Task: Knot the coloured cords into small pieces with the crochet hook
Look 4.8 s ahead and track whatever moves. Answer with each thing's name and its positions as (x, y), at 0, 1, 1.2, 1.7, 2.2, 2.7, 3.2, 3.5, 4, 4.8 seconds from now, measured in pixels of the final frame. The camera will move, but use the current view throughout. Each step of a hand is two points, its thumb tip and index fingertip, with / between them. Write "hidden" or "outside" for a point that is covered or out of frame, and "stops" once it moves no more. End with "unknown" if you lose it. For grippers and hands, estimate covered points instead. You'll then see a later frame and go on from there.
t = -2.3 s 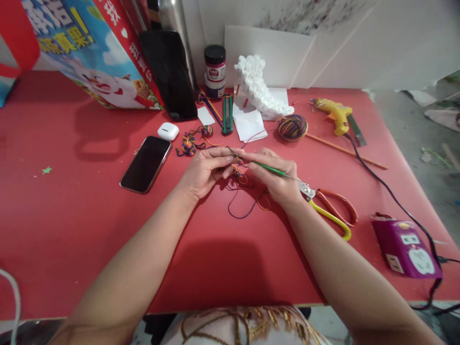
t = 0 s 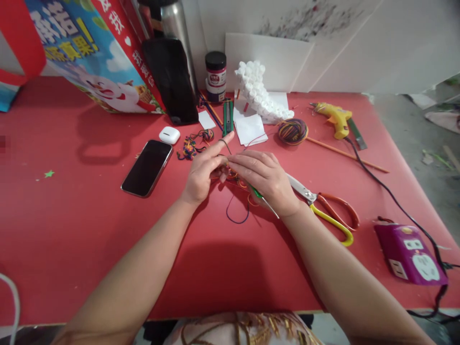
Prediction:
green-handled crochet hook: (256, 193) (266, 182) (271, 182) (287, 194) (278, 198) (282, 200) (286, 199) (289, 199) (295, 198) (287, 200)
multicoloured cord with knotted piece: (231, 172) (240, 168) (244, 167) (260, 173) (260, 179) (248, 182) (243, 179) (240, 178) (240, 186) (257, 188)
left hand: (226, 153)/(238, 136) (248, 162)/(247, 134) (253, 164)/(253, 132) (271, 172)/(265, 131) (271, 176)/(247, 136) (262, 178)/(240, 144) (253, 175)/(241, 142) (247, 177)/(245, 147) (247, 186)/(260, 163) (266, 189)/(268, 161)
right hand: (240, 180)/(222, 167) (246, 172)/(239, 160) (251, 172)/(244, 166) (267, 183)/(262, 175) (260, 188)/(257, 176) (262, 195)/(259, 184) (263, 194)/(260, 184) (267, 195)/(261, 185) (277, 197)/(271, 190) (261, 195)/(261, 186)

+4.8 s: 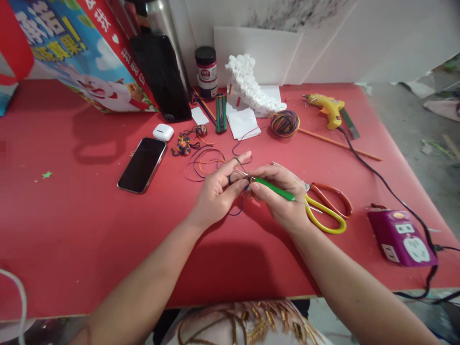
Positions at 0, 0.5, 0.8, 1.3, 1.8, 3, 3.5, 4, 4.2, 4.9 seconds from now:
multicoloured cord with knotted piece: (247, 179) (249, 181) (246, 179) (245, 175) (243, 179) (243, 176) (242, 176) (246, 176) (246, 178) (252, 189)
left hand: (255, 179)/(258, 152) (255, 184)/(259, 156) (256, 185)/(254, 157) (246, 167)/(243, 173) (249, 172)/(240, 176) (247, 171)/(238, 177) (241, 167)/(234, 171) (256, 179)/(245, 173) (252, 177)/(242, 174) (254, 191)/(260, 187)
right hand: (250, 185)/(251, 177) (252, 182)/(248, 176) (249, 184)/(249, 174) (248, 179)/(254, 171) (245, 184)/(248, 179) (248, 181)/(254, 178) (249, 181)/(255, 179) (245, 180)/(250, 176) (245, 180)/(250, 175) (249, 196)/(256, 186)

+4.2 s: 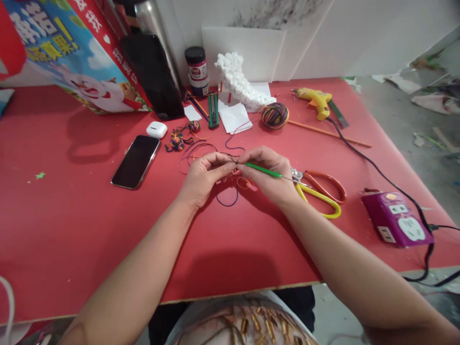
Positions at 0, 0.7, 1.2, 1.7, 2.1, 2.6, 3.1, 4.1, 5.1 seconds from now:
green-handled crochet hook: (263, 170) (273, 175) (254, 151) (239, 142) (236, 140) (236, 144) (275, 160) (278, 154) (265, 187)
multicoloured cord with knotted piece: (236, 166) (243, 176) (239, 167) (241, 171) (239, 170) (239, 173) (249, 179) (247, 179) (240, 171)
left hand: (241, 163)/(233, 163) (245, 178)/(250, 174) (240, 168)/(238, 168) (250, 169)/(237, 170) (251, 169)/(237, 171) (248, 174)/(236, 175) (253, 178)/(246, 176) (255, 179)/(239, 183) (249, 168)/(233, 169)
right hand: (235, 167)/(241, 164) (239, 182)/(246, 173) (239, 173)/(243, 165) (238, 177)/(246, 177) (238, 174)/(245, 175) (236, 172)/(243, 172) (253, 161)/(253, 163) (260, 145)/(258, 157) (254, 179)/(274, 188)

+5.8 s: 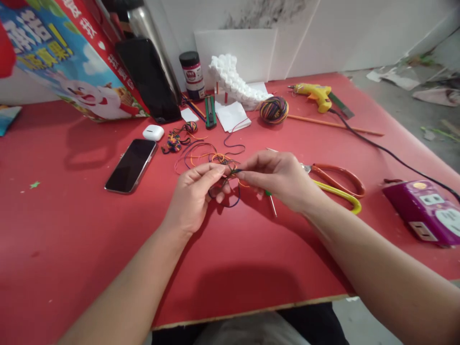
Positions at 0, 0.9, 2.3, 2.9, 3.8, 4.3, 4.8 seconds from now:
multicoloured cord with knotted piece: (233, 172) (232, 172) (233, 176) (233, 171) (235, 182) (233, 176) (235, 176)
left hand: (229, 166)/(231, 172) (232, 172)/(227, 170) (234, 163)/(237, 172) (234, 173)/(238, 174) (246, 179)/(242, 192) (235, 175)/(239, 183) (240, 176)/(235, 186)
right hand: (234, 175)/(238, 175) (230, 177)/(236, 176) (234, 177)/(237, 180) (231, 172)/(241, 172) (239, 181)/(231, 186) (236, 177)/(235, 173) (236, 179)/(236, 178)

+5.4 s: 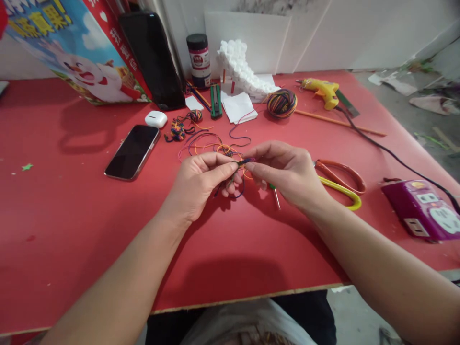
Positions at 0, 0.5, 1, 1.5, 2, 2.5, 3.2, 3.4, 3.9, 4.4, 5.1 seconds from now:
left hand: (243, 166)/(239, 172) (244, 166)/(241, 172) (243, 166)/(240, 174) (242, 165)/(238, 171) (240, 163)/(237, 169) (238, 161)/(238, 168) (239, 161)/(236, 167) (238, 160)/(235, 166) (236, 160)/(234, 165) (236, 160)/(233, 163) (242, 163)/(239, 168)

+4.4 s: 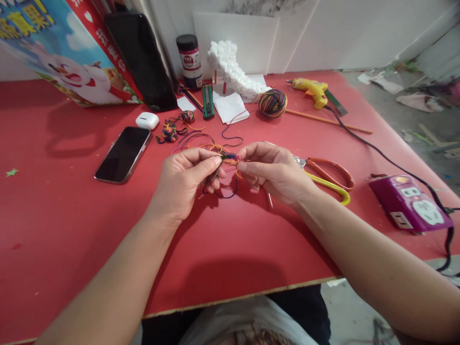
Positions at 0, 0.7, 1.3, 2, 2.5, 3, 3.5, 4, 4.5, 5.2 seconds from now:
green-handled crochet hook: (267, 186) (267, 186) (267, 186) (263, 179) (261, 176) (264, 178) (249, 194) (243, 188) (268, 151) (279, 132)
multicoloured cord with knotted piece: (229, 157) (233, 160) (231, 164) (229, 163) (222, 158) (218, 154) (224, 163) (212, 156) (223, 165) (230, 175)
left hand: (226, 160)/(223, 164) (232, 163)/(230, 169) (229, 162)/(227, 171) (232, 159)/(228, 161) (229, 159)/(218, 156) (224, 157)/(215, 153) (233, 162)/(226, 161) (217, 153)/(211, 150) (228, 167)/(221, 162) (235, 173)/(232, 171)
right hand: (235, 166)/(239, 160) (236, 159)/(243, 161) (233, 170)/(233, 167) (227, 164)/(232, 178) (272, 173)/(255, 173) (268, 180)/(267, 177) (236, 195)/(245, 201) (233, 194)/(237, 196) (248, 149)/(257, 149) (268, 124)/(270, 139)

